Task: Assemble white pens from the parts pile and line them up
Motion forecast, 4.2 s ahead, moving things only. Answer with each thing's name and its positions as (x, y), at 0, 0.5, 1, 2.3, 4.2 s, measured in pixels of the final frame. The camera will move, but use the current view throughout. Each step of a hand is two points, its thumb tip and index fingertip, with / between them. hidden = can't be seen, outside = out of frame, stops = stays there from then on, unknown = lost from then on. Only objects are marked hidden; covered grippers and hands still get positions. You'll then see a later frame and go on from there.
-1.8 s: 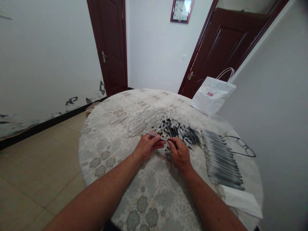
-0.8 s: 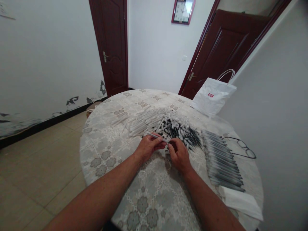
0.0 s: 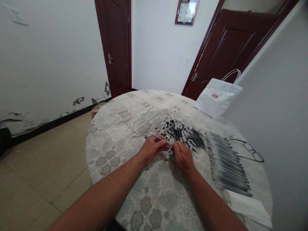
white pen: (161, 139) (162, 139) (162, 139) (181, 134) (174, 137)
left hand: (167, 141)/(165, 140) (167, 140)/(165, 140) (166, 140)/(165, 139) (158, 138)/(158, 136) (164, 137)/(162, 135)
right hand: (175, 145)/(174, 151) (175, 145)/(174, 150) (174, 146)/(173, 147) (191, 139)/(189, 137) (188, 139)/(185, 139)

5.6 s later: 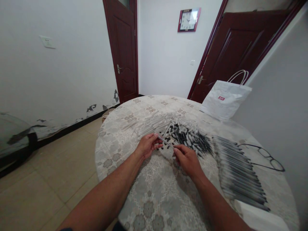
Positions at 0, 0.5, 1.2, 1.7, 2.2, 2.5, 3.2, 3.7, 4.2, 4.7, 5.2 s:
white pen: (166, 142) (165, 144) (163, 141) (164, 142) (164, 141) (169, 143) (228, 139) (224, 139) hidden hidden hidden
left hand: (159, 135)/(160, 137) (158, 134)/(159, 136) (156, 133)/(157, 131) (156, 133)/(157, 132) (157, 133)/(158, 133) (166, 138)/(166, 138) (172, 149)/(172, 152) (172, 149)/(172, 152) (171, 149)/(172, 152) (163, 141)/(165, 142) (147, 139)/(148, 138)
right hand: (175, 149)/(172, 149) (172, 149)/(171, 151) (172, 150)/(170, 151) (170, 150)/(169, 152) (172, 148)/(171, 151) (174, 150)/(172, 149) (236, 145)/(233, 145) (236, 149)/(230, 147) (207, 145)/(205, 144) (186, 148)/(188, 148) (191, 149)/(192, 152)

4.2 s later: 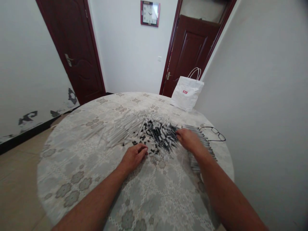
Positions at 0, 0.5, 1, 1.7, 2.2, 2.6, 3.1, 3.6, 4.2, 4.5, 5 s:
white pen: hidden hidden hidden hidden (125, 147) (128, 140) (129, 140) (129, 139) (129, 137) (132, 140) (140, 151)
black ink refill: hidden hidden hidden (163, 142) (146, 156) (143, 158) (143, 151) (145, 148) (146, 147) (145, 146) hidden
left hand: (147, 149)/(149, 152) (137, 143)/(139, 143) (119, 145)/(121, 143) (122, 146)/(124, 145) (130, 141)/(131, 138) (129, 137)/(131, 134) (125, 133)/(126, 135) (125, 132)/(125, 135) (130, 135)/(128, 136) (137, 139)/(136, 140) (143, 148)/(143, 152)
right hand: (178, 136)/(177, 136) (161, 144)/(163, 143) (165, 143)/(167, 145) (164, 144)/(162, 141) (149, 153)/(147, 153) (144, 155)/(143, 155) (144, 157)/(142, 157) (149, 153)/(147, 152) (152, 152)/(148, 150) (150, 150)/(145, 148) (144, 158)/(145, 155)

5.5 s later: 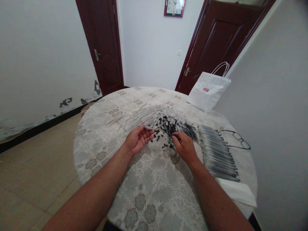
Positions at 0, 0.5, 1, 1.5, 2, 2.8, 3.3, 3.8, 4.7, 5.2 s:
white pen: (146, 128) (147, 129) (144, 129) (147, 131) (150, 133) (151, 134) stops
small pen tip: hidden (162, 147) (164, 147) (163, 138) (162, 138) (162, 139) (163, 139) (164, 140) hidden hidden
left hand: (144, 126)/(147, 128) (144, 126)/(144, 128) (148, 127)/(146, 129) (152, 131)/(151, 132) (156, 134)/(153, 134) (156, 135)/(155, 135) stops
right hand: (174, 137)/(172, 136) (165, 148)/(164, 149) (167, 151)/(164, 151) (166, 142)/(163, 139) (163, 140)/(164, 138) (163, 141)/(163, 139) (164, 140)/(164, 138) (165, 141)/(164, 143) (165, 143)/(165, 139) (165, 142)/(164, 143)

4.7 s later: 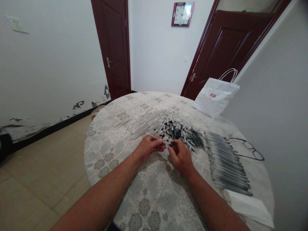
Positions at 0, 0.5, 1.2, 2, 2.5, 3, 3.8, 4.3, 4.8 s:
white pen: (158, 139) (158, 140) (158, 139) (159, 139) (161, 139) (171, 136) (166, 137) (166, 137) (163, 137)
right hand: (171, 148)/(171, 144) (171, 147)/(170, 148) (171, 147)/(170, 147) (171, 147)/(170, 152) (172, 145)/(170, 144) (182, 141)/(180, 139) (180, 142)/(178, 140) (180, 142)/(177, 140) (176, 145)/(173, 143)

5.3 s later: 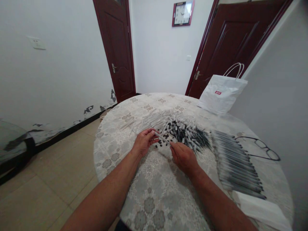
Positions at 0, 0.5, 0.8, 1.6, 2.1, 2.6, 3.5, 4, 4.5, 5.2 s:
white pen: (163, 138) (163, 140) (163, 139) (224, 136) (223, 138) hidden hidden hidden hidden hidden
translucent white pen barrel: hidden hidden hidden hidden hidden hidden hidden hidden (154, 137) (151, 130)
black ink refill: hidden hidden hidden hidden hidden hidden hidden hidden (182, 144) (185, 138)
left hand: (155, 132)/(156, 131) (157, 133)/(157, 132) (159, 133)/(159, 133) (155, 135)/(154, 133) (153, 139)/(153, 136) (152, 141)/(155, 138) (150, 136)/(151, 133) (145, 139)/(145, 136) (153, 141)/(154, 139) (154, 130)/(153, 130)
right hand: (172, 149)/(168, 145) (172, 147)/(170, 148) (172, 147)/(170, 148) (231, 139)/(226, 137) (232, 141)/(228, 140) (196, 141)/(193, 140) (180, 147)/(180, 146) (177, 149)/(179, 149) (183, 148)/(184, 147) (186, 141)/(185, 137)

